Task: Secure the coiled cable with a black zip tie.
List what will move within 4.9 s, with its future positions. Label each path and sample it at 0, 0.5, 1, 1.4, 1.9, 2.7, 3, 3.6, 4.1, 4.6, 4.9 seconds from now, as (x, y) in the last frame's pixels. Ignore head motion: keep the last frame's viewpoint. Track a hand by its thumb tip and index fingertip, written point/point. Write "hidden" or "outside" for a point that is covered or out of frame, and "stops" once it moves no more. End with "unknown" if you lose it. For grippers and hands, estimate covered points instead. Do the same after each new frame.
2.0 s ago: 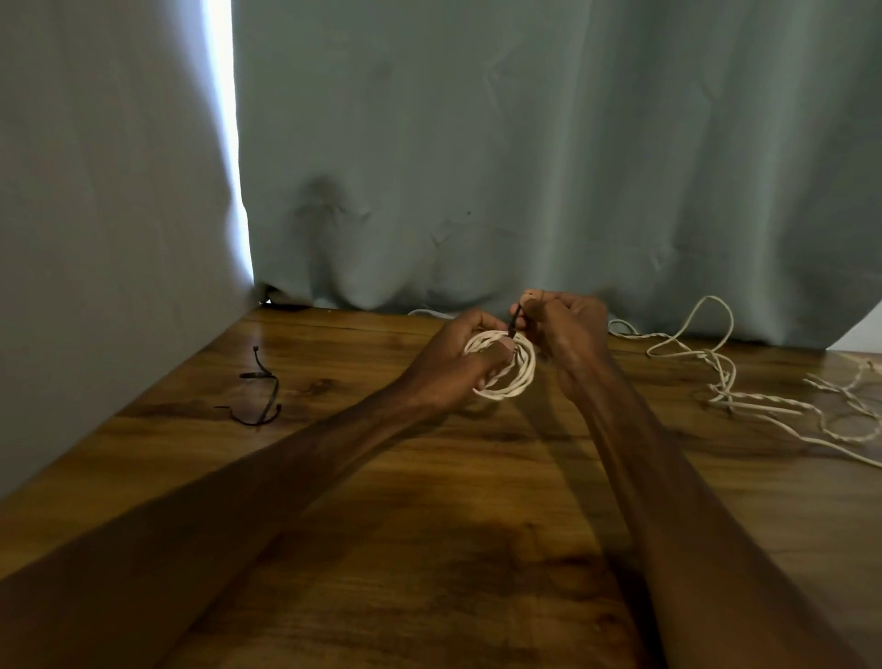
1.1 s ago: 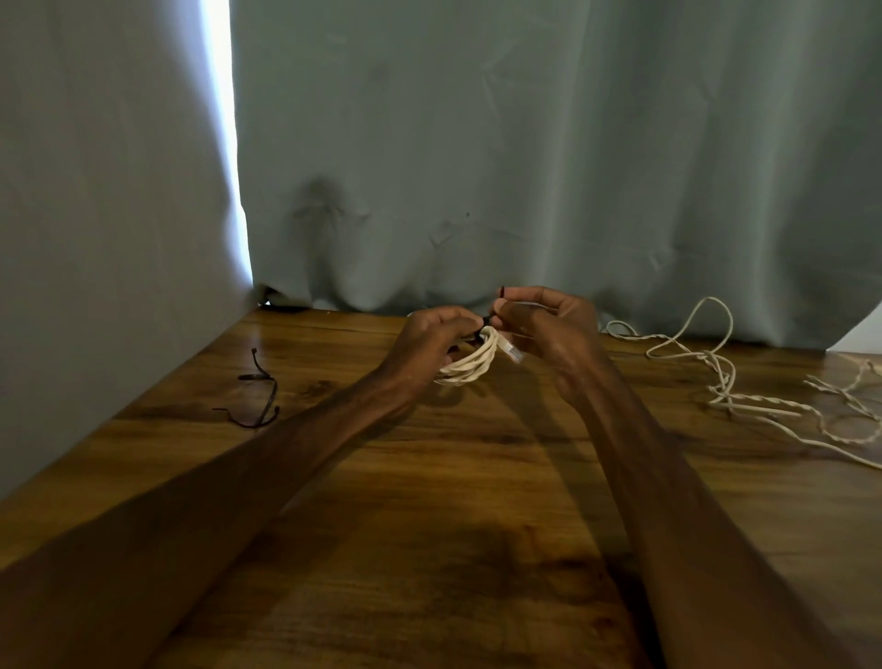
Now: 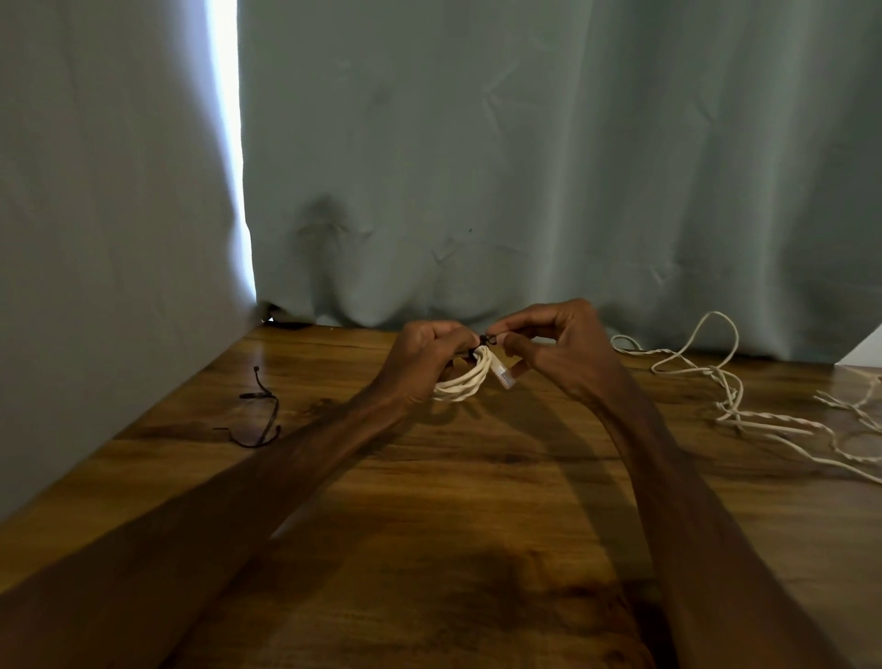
coiled white cable: (466, 375) (465, 377) (466, 382) (463, 384) (467, 396) (461, 402) (459, 401) (458, 403) (458, 401) (457, 398) (454, 381)
black zip tie: (482, 341) (483, 343) (482, 350) (482, 353) (488, 370) (484, 377) (482, 376) (477, 379) (473, 377) (469, 373) (461, 355)
left hand: (468, 332)/(481, 348) (470, 336)/(485, 350) (477, 339)/(488, 356) (479, 344)/(489, 359) (475, 360)/(484, 376) (471, 368)/(480, 379) (470, 367)/(478, 382) (470, 365)/(478, 386) (470, 365)/(478, 382) (462, 357)/(474, 377) (451, 344)/(465, 355)
right hand: (504, 339)/(495, 331) (503, 341)/(494, 332) (497, 343)/(488, 334) (500, 348)/(493, 339) (504, 372)/(496, 358) (503, 371)/(496, 362) (497, 375)/(488, 364) (492, 376)/(483, 365) (494, 373)/(483, 363) (493, 369)/(482, 360) (486, 340)/(483, 367)

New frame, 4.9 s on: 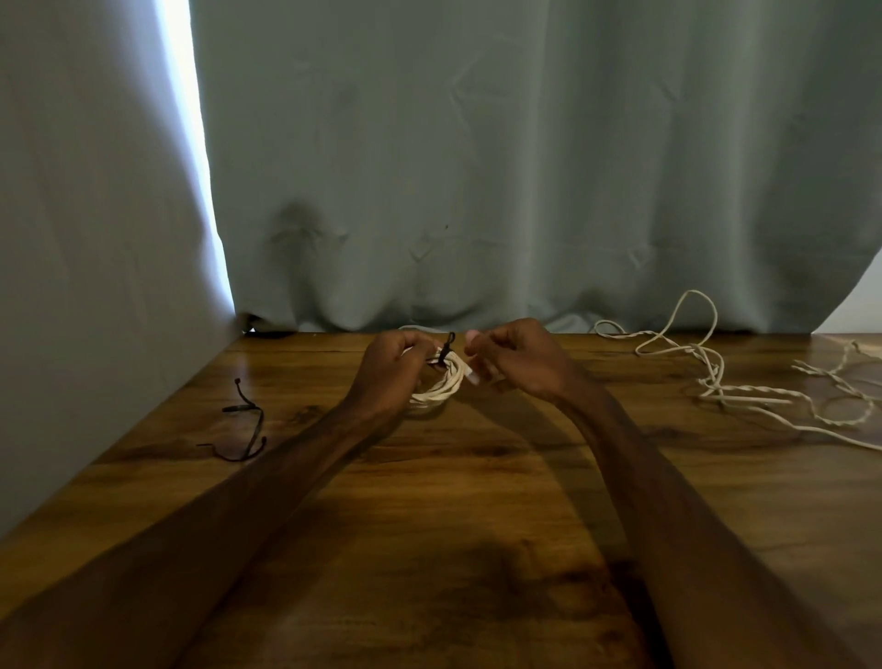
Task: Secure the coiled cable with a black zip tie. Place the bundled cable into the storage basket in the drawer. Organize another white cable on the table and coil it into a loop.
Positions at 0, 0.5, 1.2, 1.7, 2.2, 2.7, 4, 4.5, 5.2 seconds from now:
coiled white cable: (438, 378) (451, 367) (468, 368) (627, 437) outside outside outside hidden hidden
black zip tie: (444, 352) (457, 338) (472, 339) (641, 401) outside outside hidden hidden hidden
twisted white cable: (761, 390) (761, 390) (761, 390) (761, 390) (761, 390) (761, 390) (761, 390) (761, 390) (681, 372)
left hand: (432, 341)/(448, 351) (452, 340)/(450, 337) (448, 369)/(447, 368) (561, 401)/(565, 417) outside outside (687, 497)/(695, 489) (601, 412)/(597, 412) (547, 358)/(553, 362)
right hand: (467, 334)/(466, 362) (465, 368)/(469, 360) (475, 362)/(479, 350) (648, 416)/(631, 424) outside outside (786, 494)/(764, 485) (694, 394)/(708, 374) (528, 356)/(522, 361)

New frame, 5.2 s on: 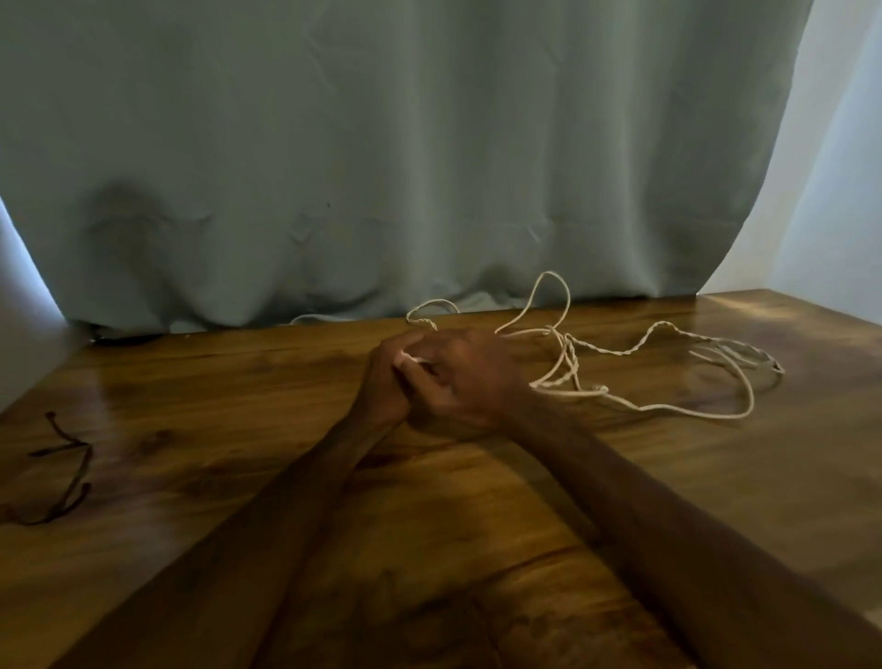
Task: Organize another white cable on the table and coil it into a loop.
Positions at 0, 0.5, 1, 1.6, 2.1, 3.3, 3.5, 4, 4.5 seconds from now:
twisted white cable: (568, 353) (511, 289) (650, 272) (615, 394) (590, 405) (527, 231) (407, 267) (359, 313) (435, 378)
left hand: (434, 351)/(443, 353) (315, 308)/(326, 337) (428, 309)/(408, 353) (397, 299)/(422, 309) (410, 361)/(417, 329) (468, 317)/(471, 342) (404, 300)/(416, 299) (284, 307)/(293, 308) (455, 324)/(465, 345)
right hand: (402, 356)/(400, 360) (676, 252)/(637, 265) (438, 359)/(431, 315) (422, 384)/(428, 398) (419, 397)/(407, 397) (457, 349)/(464, 358) (458, 349)/(475, 357) (574, 274)/(578, 303) (459, 343)/(456, 315)

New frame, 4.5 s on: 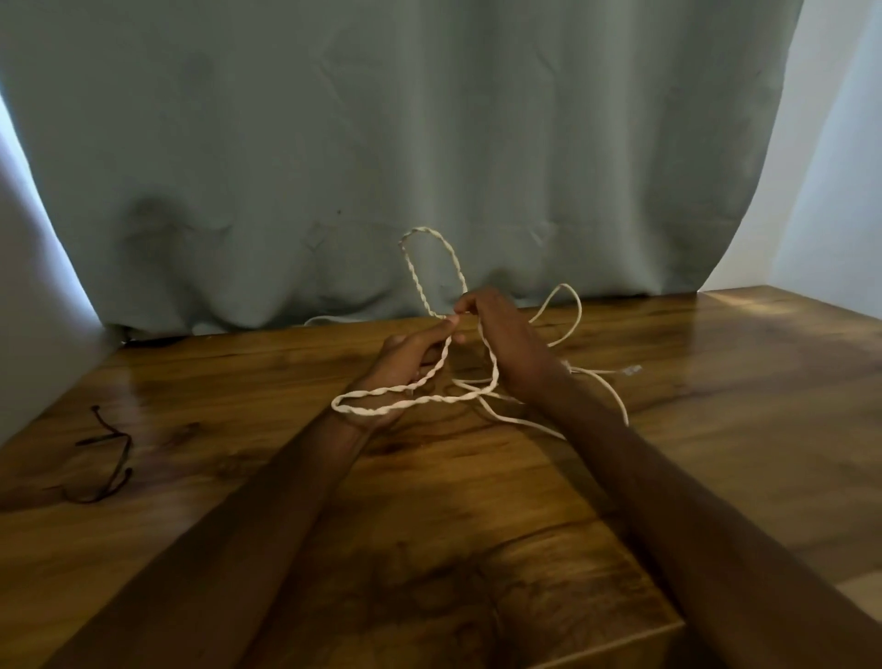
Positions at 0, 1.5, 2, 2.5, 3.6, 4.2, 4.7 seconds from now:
twisted white cable: (441, 372) (360, 328) (358, 332) (369, 337) (428, 358) (474, 303) (450, 296)
smooth white cable: (517, 418) (456, 389) (500, 365) (499, 339) (610, 348) stops
left hand: (459, 322)/(468, 341) (370, 287)/(381, 285) (371, 291)/(385, 291) (388, 298)/(402, 301) (438, 301)/(410, 338) (407, 300)/(381, 344) (404, 319)/(378, 338)
right hand: (463, 340)/(460, 313) (504, 368)/(513, 376) (587, 342)/(609, 348) (472, 367)/(475, 358) (440, 328)/(467, 268) (411, 364)/(400, 323) (426, 346)/(435, 342)

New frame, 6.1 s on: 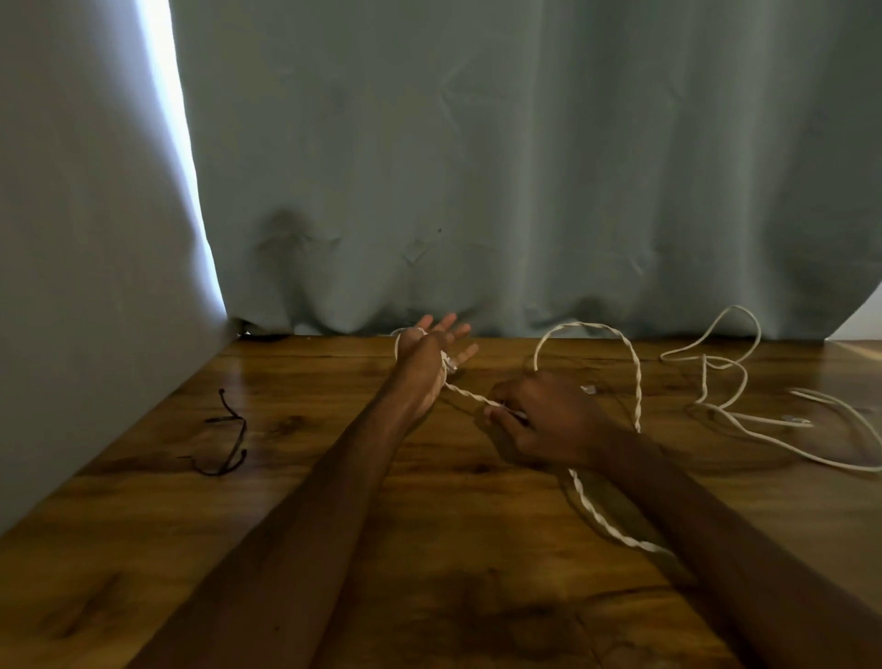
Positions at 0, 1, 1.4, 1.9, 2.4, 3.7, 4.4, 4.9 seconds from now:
twisted white cable: (606, 331) (556, 370) (547, 379) (558, 364) (552, 347) (518, 379) (511, 383) (549, 437)
left hand: (448, 343)/(427, 321) (528, 354)/(506, 377) (524, 348)/(509, 363) (512, 334)/(506, 348) (525, 344)/(504, 362) (530, 332)/(556, 326) (500, 332)/(517, 337) (594, 356)/(577, 380)
right hand: (486, 408)/(503, 421) (608, 357)/(595, 343) (523, 401)/(515, 360) (522, 389)/(513, 391) (554, 335)/(526, 366) (528, 392)/(528, 421) (528, 384)/(521, 403) (581, 346)/(581, 380)

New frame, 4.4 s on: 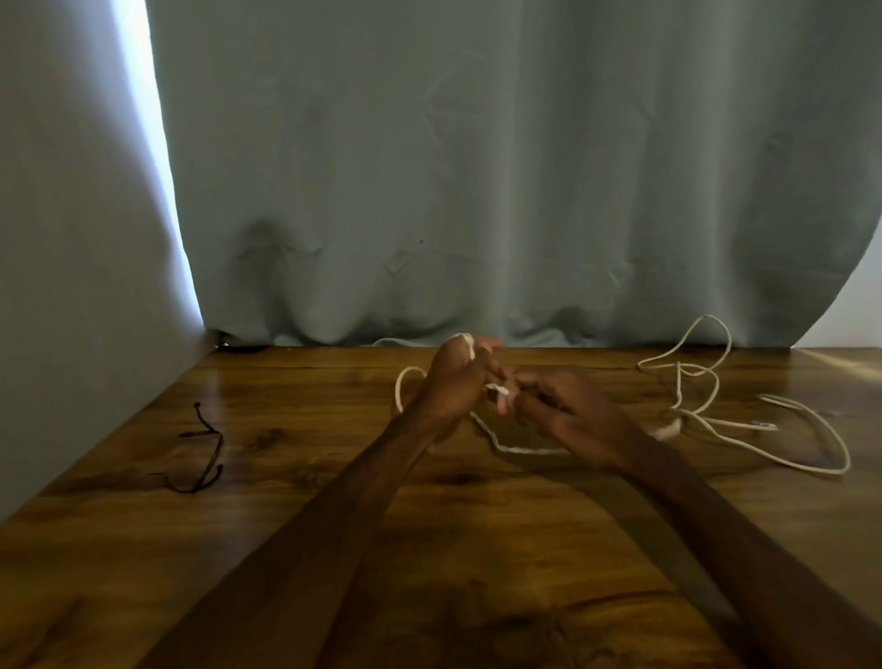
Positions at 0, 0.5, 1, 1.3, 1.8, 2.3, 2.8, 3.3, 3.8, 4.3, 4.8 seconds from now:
twisted white cable: (492, 392) (529, 445) (480, 390) (463, 392) (479, 381) (534, 406) (455, 351) (491, 346) (512, 389) (472, 381) (460, 381)
left hand: (481, 342)/(498, 346) (572, 364)/(555, 389) (477, 329)/(495, 315) (445, 329)/(452, 316) (474, 328)/(473, 346) (517, 370)/(459, 390) (432, 315)/(420, 360) (484, 326)/(470, 369) (556, 357)/(540, 381) (485, 343)/(485, 336) (424, 323)/(435, 321)
right hand: (509, 393)/(502, 412) (560, 355)/(560, 389) (476, 407)/(488, 425) (463, 418)/(455, 421) (491, 428)/(489, 405) (582, 335)/(590, 371) (536, 340)/(526, 337) (522, 353)/(512, 373) (547, 354)/(537, 376) (488, 424)/(494, 426) (478, 395)/(466, 404)

